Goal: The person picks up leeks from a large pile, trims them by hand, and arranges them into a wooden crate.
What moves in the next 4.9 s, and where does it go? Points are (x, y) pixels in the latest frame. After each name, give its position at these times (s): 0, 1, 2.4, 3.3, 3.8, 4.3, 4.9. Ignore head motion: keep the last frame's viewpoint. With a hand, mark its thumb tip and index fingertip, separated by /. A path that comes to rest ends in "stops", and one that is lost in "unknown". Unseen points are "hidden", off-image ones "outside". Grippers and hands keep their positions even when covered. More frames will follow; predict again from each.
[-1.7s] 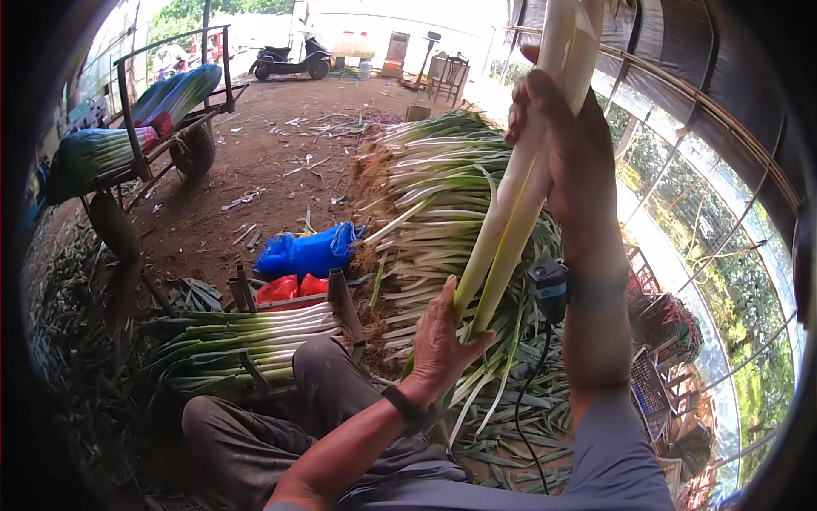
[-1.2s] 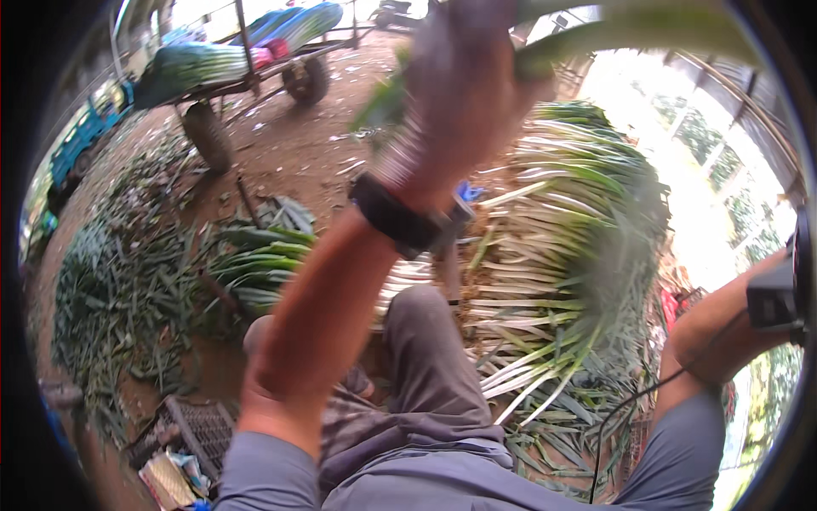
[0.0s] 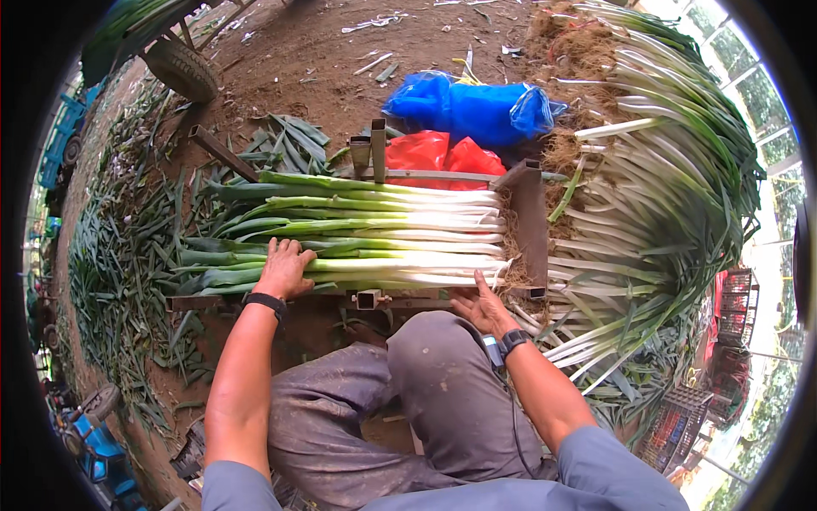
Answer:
pair of long thick leeks: (364, 272) (352, 277) (391, 279) stops
left hand: (309, 282)/(312, 256) (318, 294)/(318, 275) (347, 300)/(343, 275) (340, 300)/(338, 274) (336, 294)/(338, 273) (336, 295)/(333, 272) (324, 295)/(330, 272)
right hand: (476, 272)/(461, 281) (452, 294)/(452, 277) (581, 288)/(573, 286) (625, 268)/(620, 263) (563, 367)/(561, 352) (590, 382)/(599, 382) (583, 377)/(585, 375)

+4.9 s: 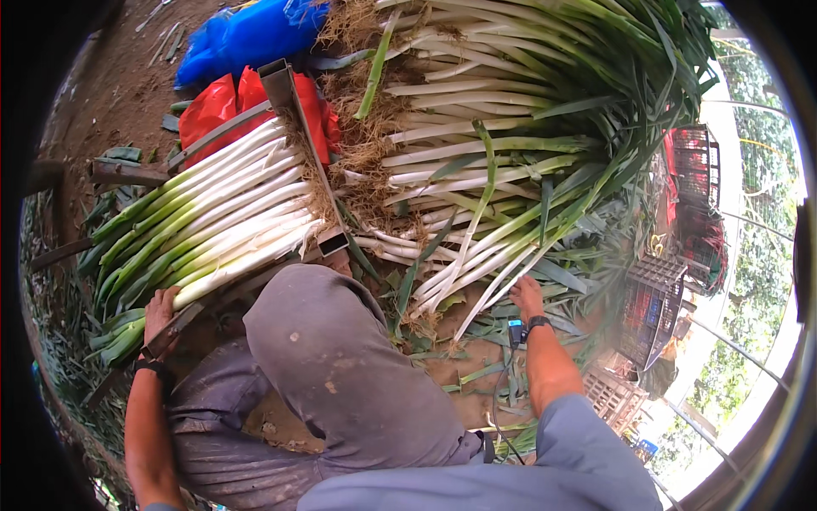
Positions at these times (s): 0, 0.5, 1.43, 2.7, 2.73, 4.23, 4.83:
bunch of leeks with roots: (498, 249) (506, 261) (499, 253) (626, 463) (625, 466) outside outside
left hand: (184, 309)/(180, 284) (182, 307)/(181, 281) (185, 305)/(184, 280) (107, 402)/(84, 366) (162, 421)/(122, 381) (521, 432)/(518, 381) (454, 464)/(484, 334)
right hand: (525, 278)/(530, 272) (498, 295)/(503, 288) (473, 264)/(477, 263) (653, 363)/(615, 326) (652, 384)/(608, 344) outside unknown

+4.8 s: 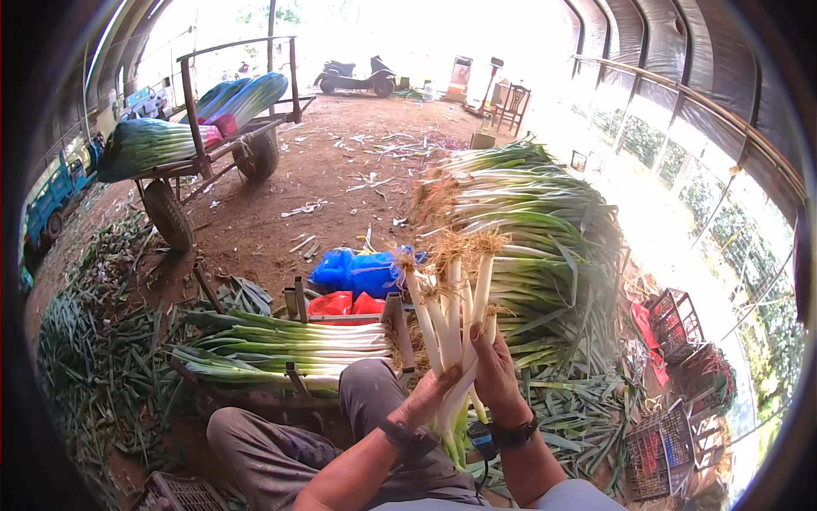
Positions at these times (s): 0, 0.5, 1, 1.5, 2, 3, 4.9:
bunch of leeks with roots: (457, 364) (458, 363) (470, 361) (472, 376) (504, 382) (513, 356) (252, 320)
left hand: (456, 367)/(465, 358) (457, 362)/(474, 375) (469, 364)/(479, 377) (471, 368)/(476, 371) (469, 360)/(460, 343) (512, 385)/(489, 337) (234, 320)/(235, 302)
right hand: (479, 326)/(462, 312) (498, 296)/(471, 286) (475, 306)/(476, 286) (476, 327)/(475, 314) (528, 324)/(524, 319) (549, 295)/(555, 268) (316, 292)/(312, 283)

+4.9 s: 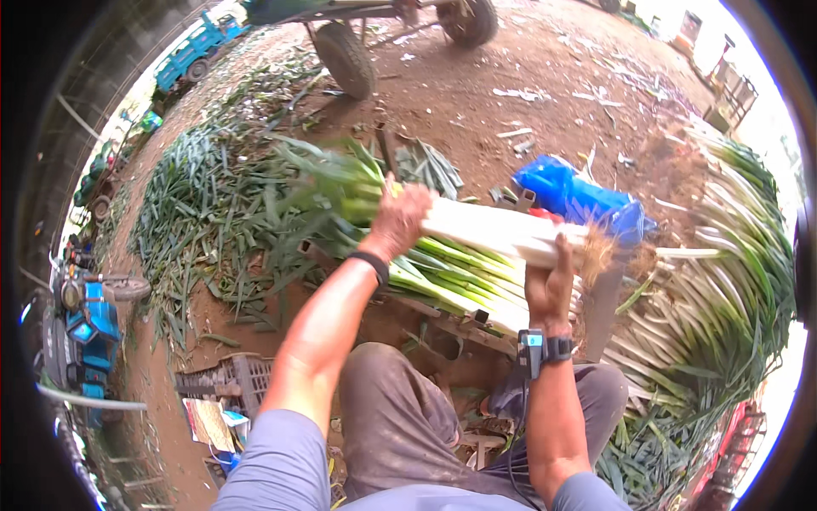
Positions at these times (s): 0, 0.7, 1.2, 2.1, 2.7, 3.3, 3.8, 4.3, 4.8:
bunch of leeks with roots: (440, 220) (475, 289) (491, 288) (469, 289) (481, 295) stops
left hand: (417, 214)/(427, 193) (478, 313)/(495, 285) (474, 306)/(493, 280) (478, 313)/(473, 282) (480, 315)/(468, 284) (465, 308)/(463, 279) (467, 307)/(462, 276) (460, 307)/(456, 276) (457, 298)/(457, 269)
right hand: (558, 238)/(553, 218) (570, 323)/(563, 319) (541, 324)/(556, 311) (519, 325)/(528, 311) (518, 337)/(523, 321) (673, 348)/(666, 341) (617, 386)/(611, 391) (601, 379)/(596, 387) (496, 505)/(496, 510)

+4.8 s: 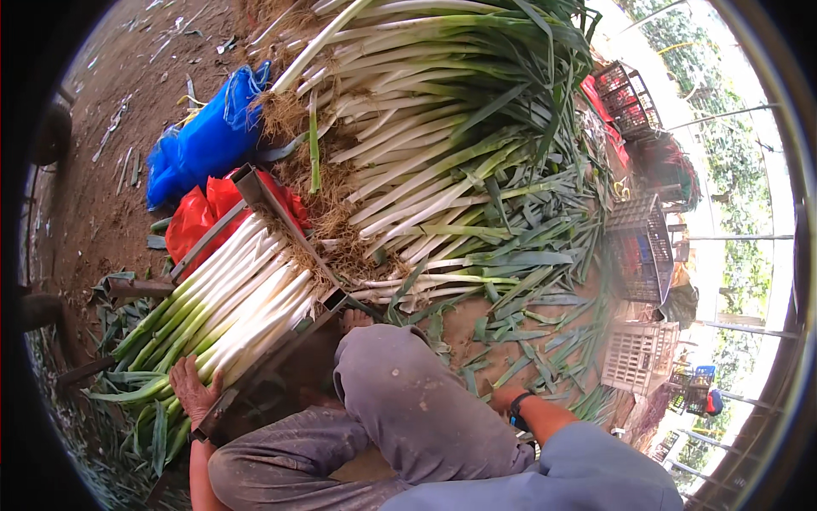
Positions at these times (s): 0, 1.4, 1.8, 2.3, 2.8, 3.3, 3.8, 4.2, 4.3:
curved trimmed leek: (440, 291) (433, 298) (495, 252) (522, 210) (574, 209) (595, 224) (679, 262) (666, 328) (664, 324)
thin leek with ragged dry skin: (447, 277) (437, 280) (460, 231) (538, 160) (640, 151) (665, 177) (743, 219) (714, 368) (712, 367)
left hand: (217, 369)/(189, 355) (219, 375)/(190, 359) (217, 373)/(187, 357) (219, 368)/(189, 354) (219, 360)/(191, 347) (221, 359)/(192, 346) (162, 398)/(166, 389) (613, 355)/(635, 323) (614, 350)/(622, 326)
right hand: (482, 394)/(490, 392) (440, 284)/(433, 278) (462, 245)/(457, 239) (531, 187)/(522, 182) (655, 152)/(638, 154) (688, 168)/(672, 161) (784, 225)/(773, 214) unknown

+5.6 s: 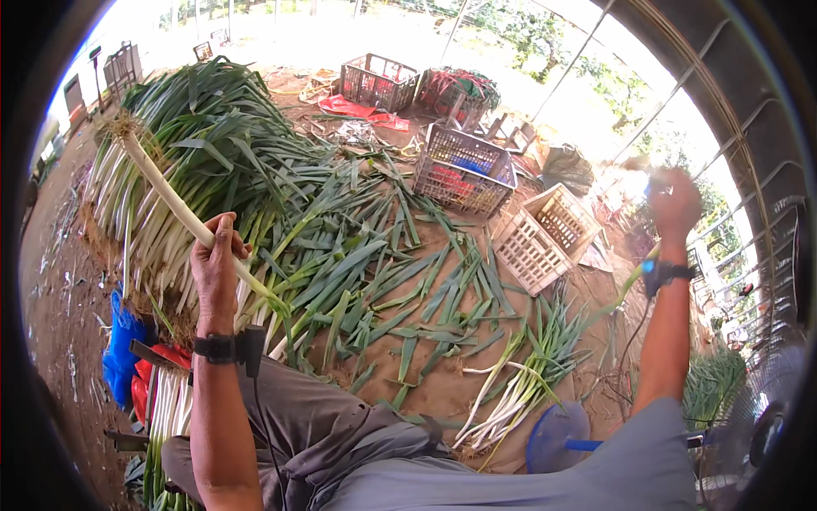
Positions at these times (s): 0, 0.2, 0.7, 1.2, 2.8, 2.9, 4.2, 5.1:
curved trimmed leek: (204, 236) (203, 234) (204, 219) (215, 224) (135, 437) (135, 435) (156, 283) (189, 283)
thin leek with ragged dry skin: (648, 255) (580, 273) (545, 223) (603, 257) hidden hidden hidden hidden
leafy leeks with dry outer skin: (296, 330) (296, 330) (296, 330) hidden (296, 342) (298, 343) (266, 138) (204, 249)
left hand: (224, 221)/(233, 216) (226, 216)/(236, 214) (227, 204)/(237, 201) (239, 215)/(249, 214) (119, 452)/(116, 437) (118, 449)/(116, 434) (178, 280)/(189, 252) (205, 285)/(192, 265)
right hand: (652, 178)/(656, 177) (588, 257)/(592, 249) (698, 135)/(670, 146) (679, 169)/(674, 188) (291, 365)/(286, 361) (293, 370)/(287, 366) (250, 33)/(252, 58) (193, 231)/(186, 243)

